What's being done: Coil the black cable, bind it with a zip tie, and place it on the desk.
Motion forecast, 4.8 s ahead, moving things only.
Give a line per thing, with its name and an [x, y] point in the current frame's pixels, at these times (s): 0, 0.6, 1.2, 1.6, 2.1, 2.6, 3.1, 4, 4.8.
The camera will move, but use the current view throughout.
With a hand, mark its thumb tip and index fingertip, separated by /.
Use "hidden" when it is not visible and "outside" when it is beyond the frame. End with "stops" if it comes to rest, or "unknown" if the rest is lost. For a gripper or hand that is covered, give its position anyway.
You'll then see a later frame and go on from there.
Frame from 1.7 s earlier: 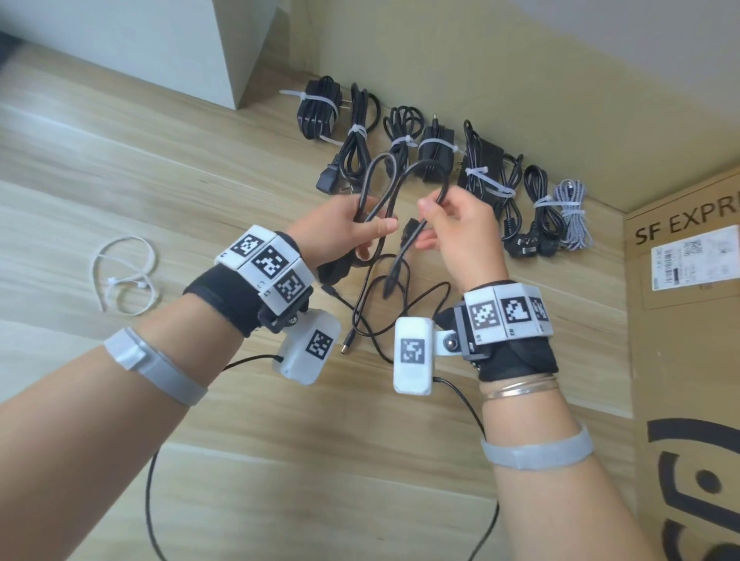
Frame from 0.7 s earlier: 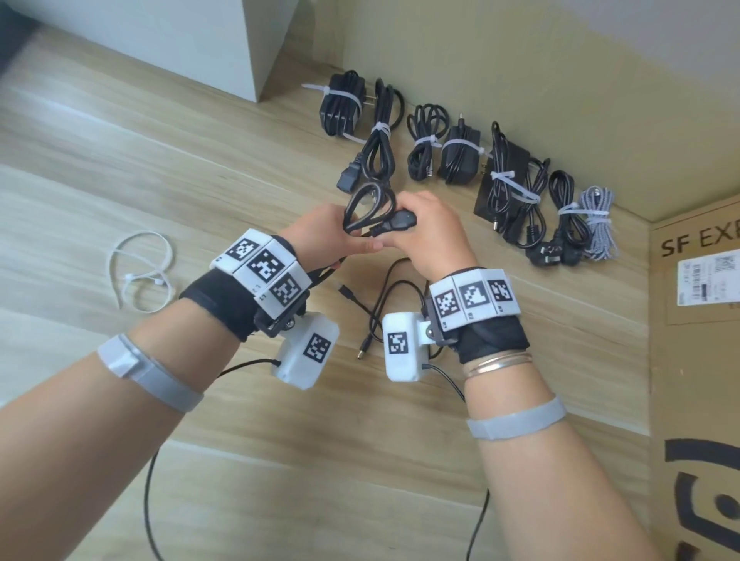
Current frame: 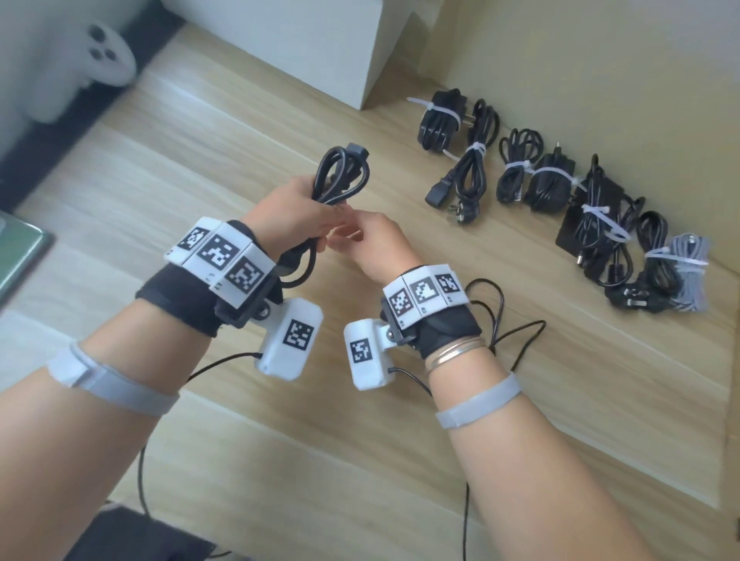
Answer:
thick black power cord: [324, 212] [288, 201] [398, 224] [439, 238] [442, 237] [460, 257] [463, 275] stops
white zip tie: [282, 274] [304, 270] [437, 251] [484, 265] [508, 256] [500, 270] [508, 262] [516, 261] [510, 260]
left hand: [348, 212]/[344, 215] [315, 198]/[304, 198] [426, 219]/[416, 222] [465, 241]/[456, 240] [447, 240]/[455, 238] [471, 264]/[474, 262] [487, 275]/[470, 250] [498, 253]/[485, 259] [484, 258]/[463, 264]
right hand: [327, 238]/[321, 231] [300, 256]/[302, 258] [454, 252]/[448, 252] [463, 264]/[459, 266] [502, 248]/[502, 262] [491, 260]/[499, 272] [494, 260]/[498, 279] [506, 272]/[505, 275] [506, 268]/[504, 267]

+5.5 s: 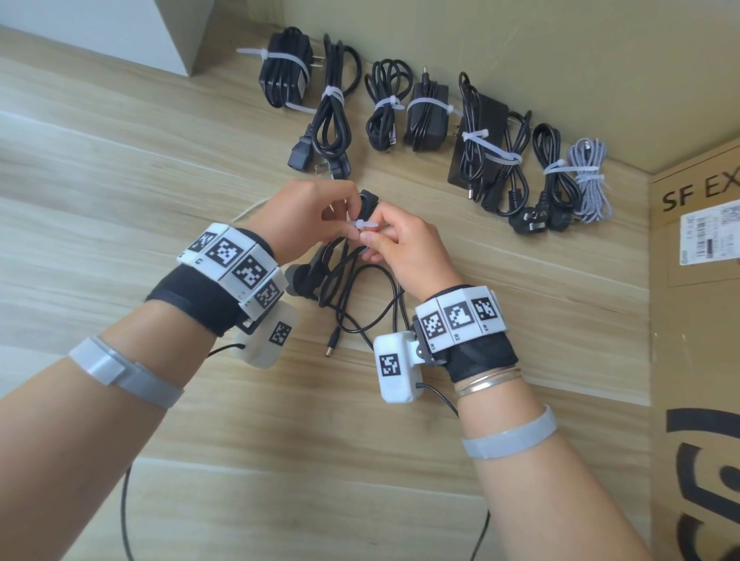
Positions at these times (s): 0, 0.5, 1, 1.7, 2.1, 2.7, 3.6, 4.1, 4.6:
thick black power cord: [342, 249] [347, 250] [355, 249] [364, 254] [366, 238] [391, 206] [401, 219] [397, 240] [400, 244]
white zip tie: [364, 224] [363, 222] [388, 232] [379, 227] [373, 223] [394, 197] [409, 210] [400, 227] [403, 232]
left hand: [357, 233]/[351, 221] [369, 229]/[365, 225] [359, 242]/[352, 240] [366, 237]/[362, 236] [368, 225]/[360, 222] [386, 206]/[385, 194] [389, 227]/[399, 233] [387, 209]/[380, 219] [391, 215]/[382, 219]
right hand: [365, 231]/[367, 236] [362, 211]/[376, 241] [432, 213]/[445, 249] [366, 215]/[396, 243] [381, 207]/[406, 239] [387, 207]/[388, 209] [405, 219]/[404, 197] [398, 240]/[401, 212] [406, 244]/[401, 221]

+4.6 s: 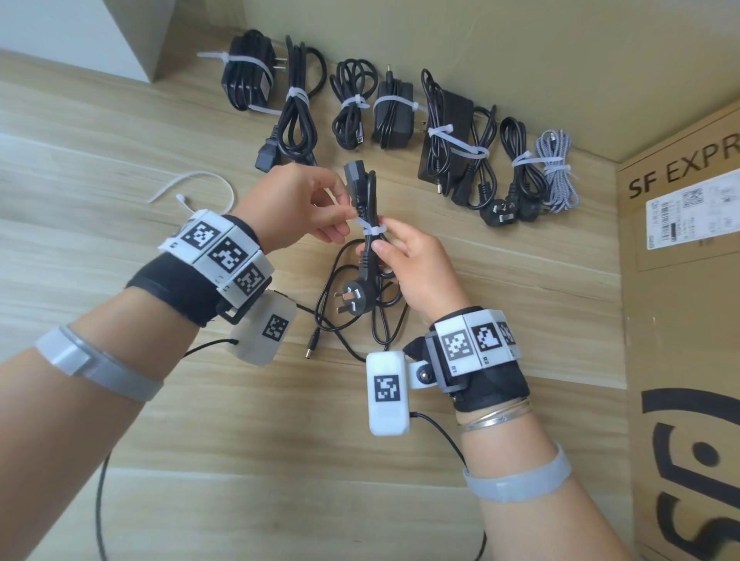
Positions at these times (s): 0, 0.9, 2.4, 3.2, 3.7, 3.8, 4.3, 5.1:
thick black power cord: [370, 241] [374, 239] [380, 239] [383, 239] [378, 241] [376, 238] [425, 221] [505, 238]
white zip tie: [371, 228] [375, 228] [384, 227] [385, 229] [392, 223] [393, 221] [431, 211] [511, 223]
left hand: [357, 212]/[347, 216] [357, 209]/[350, 212] [371, 206]/[361, 210] [361, 199]/[363, 217] [387, 218]/[364, 227] [394, 227]/[364, 226] [400, 228]/[379, 233] [514, 236]/[513, 238]
right hand: [375, 241]/[371, 218] [380, 242]/[365, 218] [384, 244]/[370, 220] [388, 241]/[376, 211] [382, 231]/[407, 193] [382, 231]/[402, 195] [430, 222]/[455, 194] [510, 233]/[514, 215]

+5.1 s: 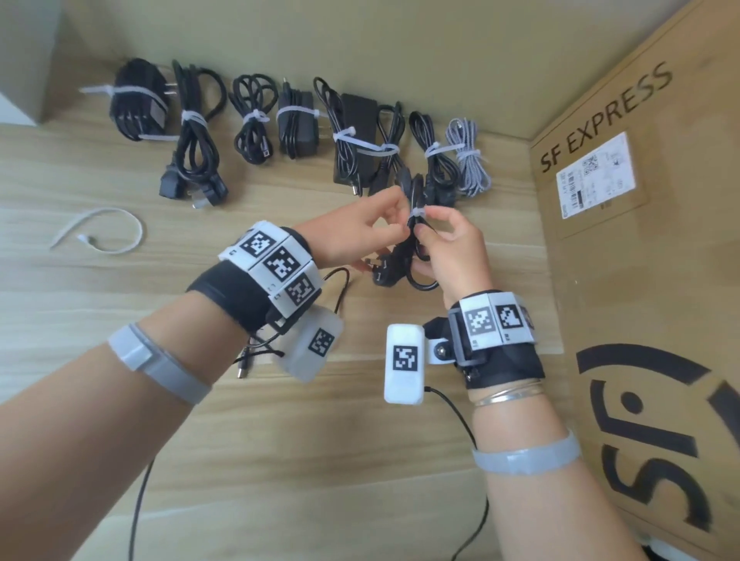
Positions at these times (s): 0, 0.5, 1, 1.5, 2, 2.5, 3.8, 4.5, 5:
thick black power cord: [413, 229] [515, 176] [512, 163] [499, 166] stops
thin black USB cable: [295, 318] [295, 318] [295, 318] [295, 318] [295, 318] [295, 318] [273, 310] [274, 270] [286, 274]
white zip tie: [417, 214] [522, 168] [517, 155] [502, 155] [502, 161] stops
left hand: [413, 227]/[409, 229] [513, 205]/[529, 176] [501, 177]/[526, 149] [487, 170]/[513, 167] [472, 167]/[497, 173] [387, 193]/[406, 202] [255, 302]/[261, 280] [257, 223]/[250, 220] [228, 255]/[229, 246]
right hand: [420, 223]/[421, 205] [533, 193]/[529, 153] [529, 187]/[524, 157] [506, 191]/[512, 165] [515, 179]/[503, 157] [421, 205]/[400, 195] [285, 257]/[275, 260] [302, 262]/[293, 262] [334, 253]/[317, 255]

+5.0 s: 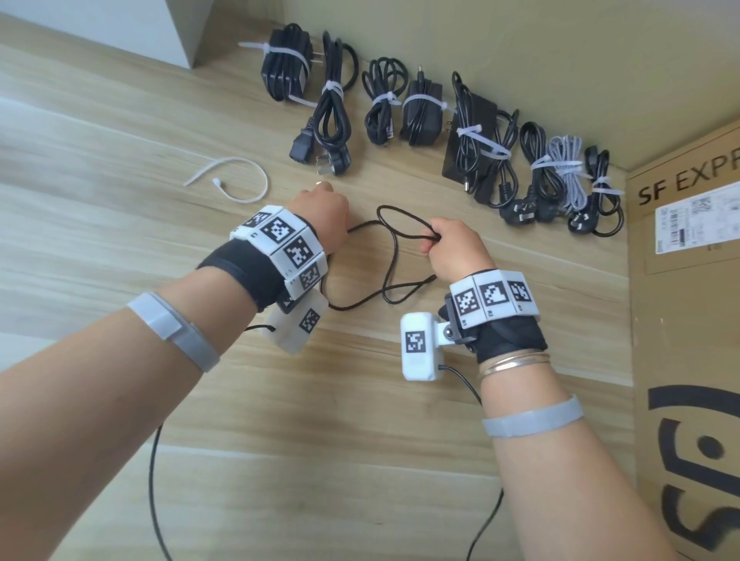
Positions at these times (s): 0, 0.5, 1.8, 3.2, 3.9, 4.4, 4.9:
thin black USB cable: [387, 254] [382, 253] [390, 236] [382, 215] [376, 208] [369, 227] [370, 232]
left hand: [338, 226]/[336, 218] [334, 227]/[321, 212] [363, 192]/[376, 212] [358, 221]/[368, 240] [416, 209]/[393, 205] [357, 148]/[350, 179] [332, 151]/[337, 172]
right hand: [440, 243]/[421, 242] [440, 248]/[419, 249] [447, 245]/[439, 216] [393, 222]/[404, 229] [394, 213]/[382, 224] [421, 223]/[419, 227] [460, 212]/[444, 208]

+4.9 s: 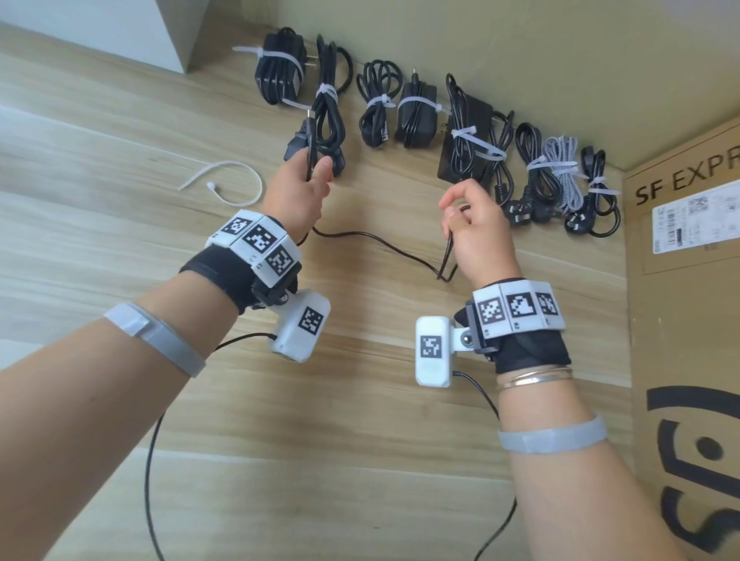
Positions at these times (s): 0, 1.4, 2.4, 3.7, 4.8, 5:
thin black USB cable: [364, 235] [356, 188] [348, 184] [340, 216] [234, 198] [262, 203]
white zip tie: [227, 182] [227, 182] [227, 182] [227, 182] [278, 193] [297, 194]
left hand: [326, 154]/[331, 175] [345, 167]/[353, 175] [368, 157]/[370, 169] [378, 227]/[359, 232] [254, 178]/[249, 201] [288, 172]/[287, 203]
right hand: [454, 214]/[438, 210] [439, 230]/[413, 229] [380, 223]/[378, 237] [364, 208]/[362, 220] [296, 204]/[297, 208] [327, 198]/[317, 205]

